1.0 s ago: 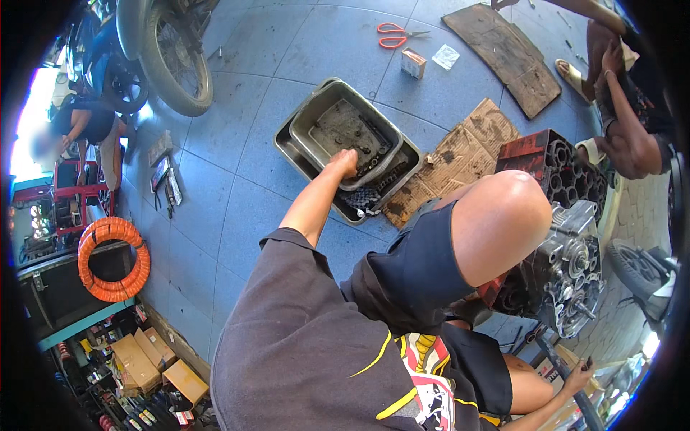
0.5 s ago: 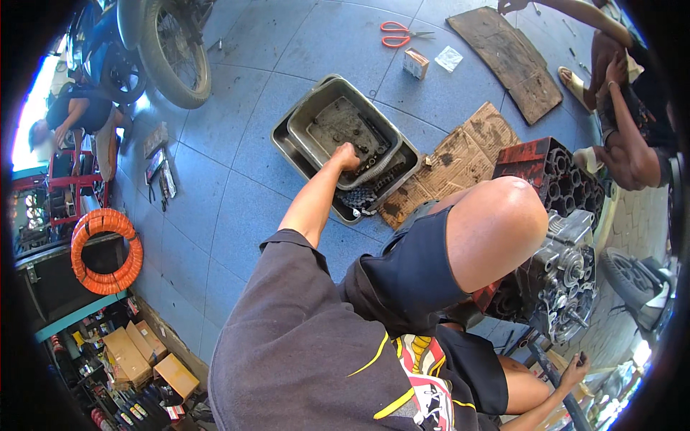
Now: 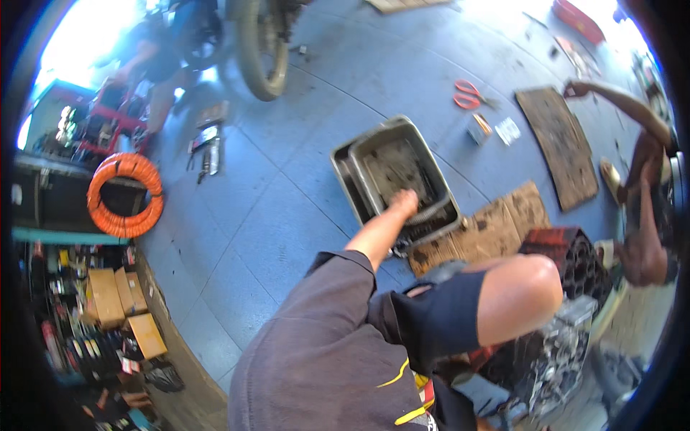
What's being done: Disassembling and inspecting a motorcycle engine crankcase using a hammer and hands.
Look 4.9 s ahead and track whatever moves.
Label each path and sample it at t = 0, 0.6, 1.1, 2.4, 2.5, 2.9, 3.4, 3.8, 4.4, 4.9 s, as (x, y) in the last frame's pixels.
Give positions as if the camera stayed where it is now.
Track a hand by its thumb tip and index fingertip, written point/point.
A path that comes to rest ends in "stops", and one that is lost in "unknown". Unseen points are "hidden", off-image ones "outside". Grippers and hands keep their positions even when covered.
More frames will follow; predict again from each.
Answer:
bunch of long dark bolts: hidden hidden (433, 153) (591, 355) (591, 349) (589, 333) (587, 338) (586, 340) (589, 344) (585, 348)
long steel bolt: hidden hidden (572, 430) (572, 409) (573, 400) (566, 394) (565, 392) (562, 389) hidden hidden
left hand: (407, 204)/(405, 199) (410, 196)/(409, 192) (437, 147)/(431, 144) (593, 356)/(601, 342) (593, 350)/(600, 336) (595, 332)/(602, 316) (591, 339)/(598, 321) (590, 342)/(596, 323) (591, 344)/(600, 325) (587, 349)/(592, 332)
right hand: (545, 421)/(548, 424) (545, 427)/(548, 427) (570, 428)/(580, 424) (566, 417)/(573, 412) (566, 410)/(574, 404) (564, 400)/(571, 395) (558, 398)/(564, 399) (551, 396)/(559, 396) (553, 402)/(561, 397) (555, 390)/(562, 390)

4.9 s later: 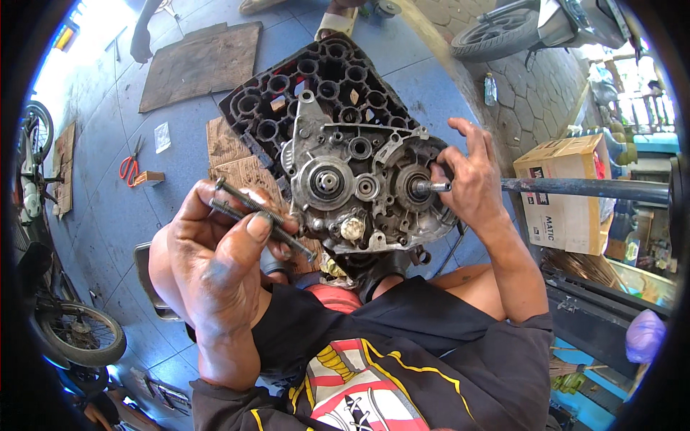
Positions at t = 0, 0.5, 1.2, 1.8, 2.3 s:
bunch of long dark bolts: (259, 218) (319, 237) (393, 283) (330, 251) (320, 238)
long steel bolt: hidden hidden (414, 278) (459, 199) hidden
left hand: (253, 222)/(239, 196) (315, 229)/(301, 224) (398, 281)/(384, 266) (326, 243)/(311, 230) (314, 234)/(300, 221)
right hand: (442, 168)/(447, 158) (452, 155)/(458, 137) (432, 266)/(427, 245) (467, 202)/(476, 193) (413, 187)/(418, 174)

